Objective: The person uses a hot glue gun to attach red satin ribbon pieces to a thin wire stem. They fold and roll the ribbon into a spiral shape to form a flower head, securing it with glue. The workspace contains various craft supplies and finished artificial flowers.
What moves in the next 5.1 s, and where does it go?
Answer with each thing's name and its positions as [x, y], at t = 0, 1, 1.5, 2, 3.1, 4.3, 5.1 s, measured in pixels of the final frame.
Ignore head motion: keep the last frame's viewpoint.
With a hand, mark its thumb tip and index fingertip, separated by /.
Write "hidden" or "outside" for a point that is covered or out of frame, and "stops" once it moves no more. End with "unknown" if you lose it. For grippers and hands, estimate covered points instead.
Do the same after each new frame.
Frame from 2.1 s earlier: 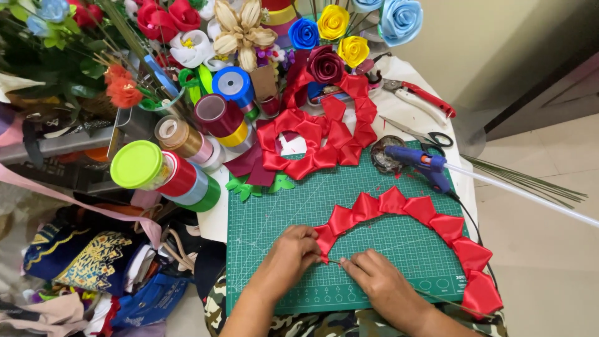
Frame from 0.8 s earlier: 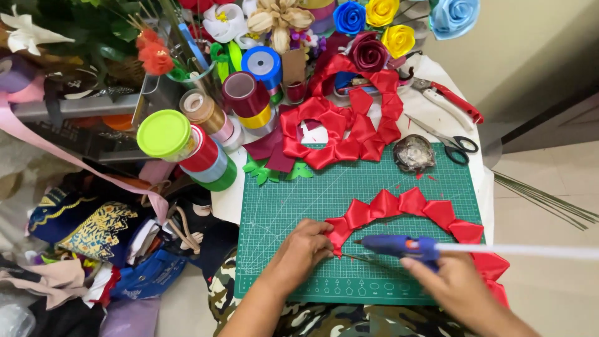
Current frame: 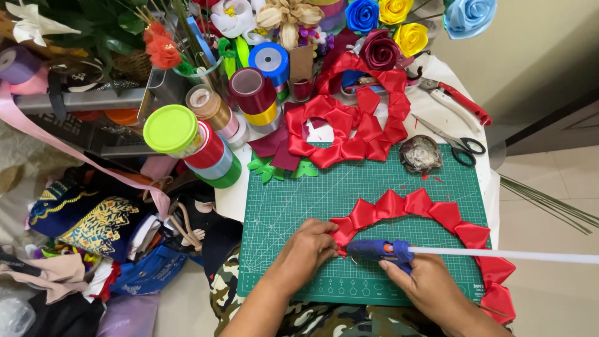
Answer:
blue hot glue gun: [389, 252] [402, 248] [407, 242] [412, 238] [468, 191] [463, 153] [455, 166]
thin green wire stem: [373, 266] [385, 267] [391, 268] [392, 269] [419, 279] [427, 278] [426, 281]
right hand: [384, 264]/[390, 274] [396, 260]/[403, 255] [401, 255]/[402, 252] [406, 249]/[411, 251] [458, 203]/[469, 196] [458, 185]/[479, 159] [455, 200]/[476, 174]

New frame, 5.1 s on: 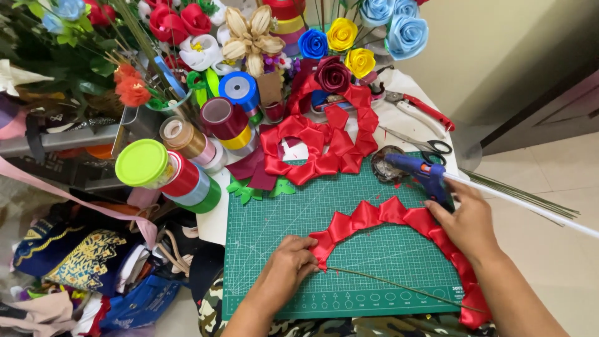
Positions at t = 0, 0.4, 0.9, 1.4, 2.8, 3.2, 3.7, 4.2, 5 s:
thin green wire stem: [404, 287] [396, 283] [382, 292] [379, 293] [378, 302] [378, 300] [375, 290] [378, 283] [379, 280]
left hand: [320, 268]/[315, 267] [319, 264]/[312, 266] [313, 265]/[316, 261] [315, 267]/[312, 267] [334, 256]/[320, 248] [336, 241]/[333, 237] [332, 238]/[327, 234] [328, 239]/[324, 235] [328, 251]/[315, 241]
right hand: [428, 205]/[446, 178] [387, 287]/[389, 272] [385, 299]/[378, 282] [384, 299]/[374, 287] [382, 306]/[374, 299] [382, 305]/[374, 297] [385, 298]/[373, 283] [387, 294]/[376, 280] [390, 289]/[378, 277]

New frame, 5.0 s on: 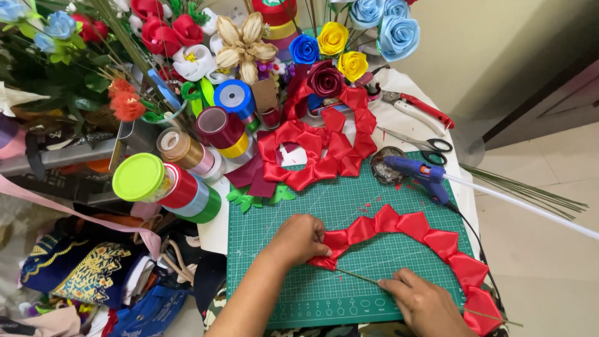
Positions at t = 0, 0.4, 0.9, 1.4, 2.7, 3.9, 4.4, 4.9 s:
thin green wire stem: [382, 285] [382, 281] [381, 284] [382, 283] [381, 270] [380, 261] stops
left hand: [329, 257]/[315, 248] [324, 255]/[318, 250] [325, 257]/[314, 248] [330, 250]/[327, 228] [329, 227]/[326, 228] [329, 242]/[327, 234] [334, 239]/[334, 236] [332, 236]/[332, 236]
right hand: [394, 294]/[381, 281] [398, 290]/[381, 278] [388, 287]/[377, 280] [388, 286]/[377, 279] [388, 277]/[379, 265] [389, 268]/[380, 257] stops

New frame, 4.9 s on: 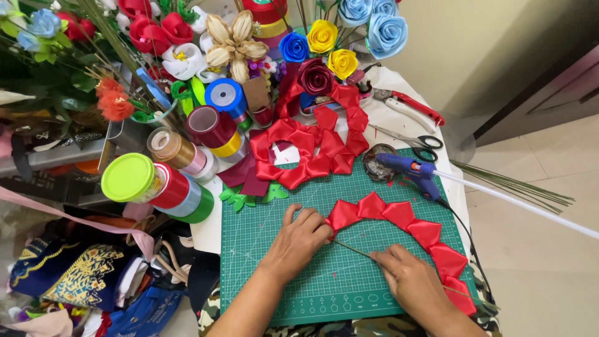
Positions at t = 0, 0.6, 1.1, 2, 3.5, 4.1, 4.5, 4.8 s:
blue hot glue gun: [416, 168] [416, 168] [416, 168] [416, 168] [428, 177] [375, 287] [368, 286] [374, 281]
red satin ribbon petal strip: [399, 214] [400, 214] [398, 215] [399, 215] [401, 236] stops
thin green wire stem: [374, 259] [372, 260] [375, 264] [375, 266] [397, 310] [345, 295] [342, 294] [354, 297]
left hand: [326, 234]/[326, 234] [323, 234]/[326, 233] [329, 236]/[325, 233] [316, 233]/[326, 233] [313, 285]/[318, 279] [310, 289]/[316, 277] [310, 287]/[316, 277] [309, 284]/[315, 278]
right hand: [380, 266]/[370, 254] [386, 272]/[372, 257] [378, 266]/[371, 261] [380, 270]/[372, 265] [414, 186]/[424, 180] [368, 296]/[376, 295] [362, 295]/[370, 298] [366, 289]/[374, 292]

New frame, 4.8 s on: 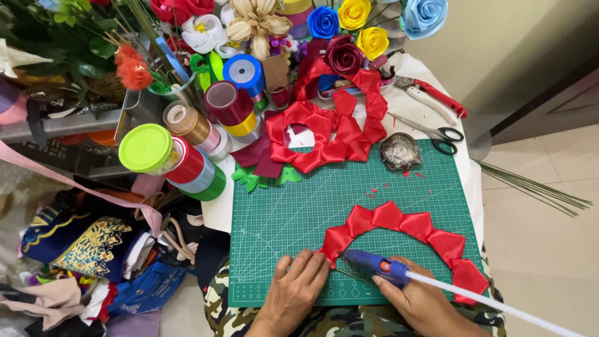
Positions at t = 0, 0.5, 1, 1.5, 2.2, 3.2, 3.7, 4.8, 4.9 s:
blue hot glue gun: [385, 269] [394, 258] [408, 250] [401, 249] [419, 249] [442, 154] [441, 164] stops
thin green wire stem: [365, 282] [380, 288] [389, 291] [390, 292] [399, 295] [409, 300] [412, 300] [381, 287] [382, 288]
right hand: [376, 276]/[384, 279] [387, 268]/[390, 257] [400, 262]/[408, 276] [394, 259]/[393, 254] [410, 260]/[412, 266] [429, 165]/[430, 168] [432, 187]/[444, 159] [387, 299]/[377, 283] [383, 297]/[378, 282]

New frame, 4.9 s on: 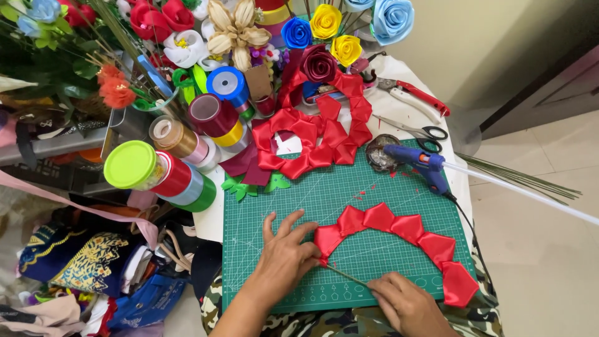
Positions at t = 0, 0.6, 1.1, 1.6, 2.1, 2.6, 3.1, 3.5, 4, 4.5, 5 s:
thin green wire stem: [373, 288] [373, 283] [374, 282] [374, 279] [375, 273] [375, 271] [374, 272] [373, 272] [415, 303] [422, 303] [417, 292]
left hand: [318, 263]/[314, 260] [326, 252]/[316, 253] [314, 257]/[315, 250] [322, 248]/[317, 244] [325, 244]/[326, 242] [328, 247]/[329, 245] [327, 243]/[331, 245] [327, 244]/[327, 244] [330, 247]/[325, 248] [328, 248]/[324, 248] [320, 240]/[325, 241]
right hand: [375, 297]/[368, 283] [377, 294]/[369, 279] [377, 291]/[369, 276] [378, 289]/[371, 275] [382, 282]/[373, 269] [386, 284]/[375, 269] [388, 285]/[374, 270] [383, 285]/[374, 270] [339, 258]/[338, 245] [336, 255]/[334, 247] [340, 254]/[339, 247]

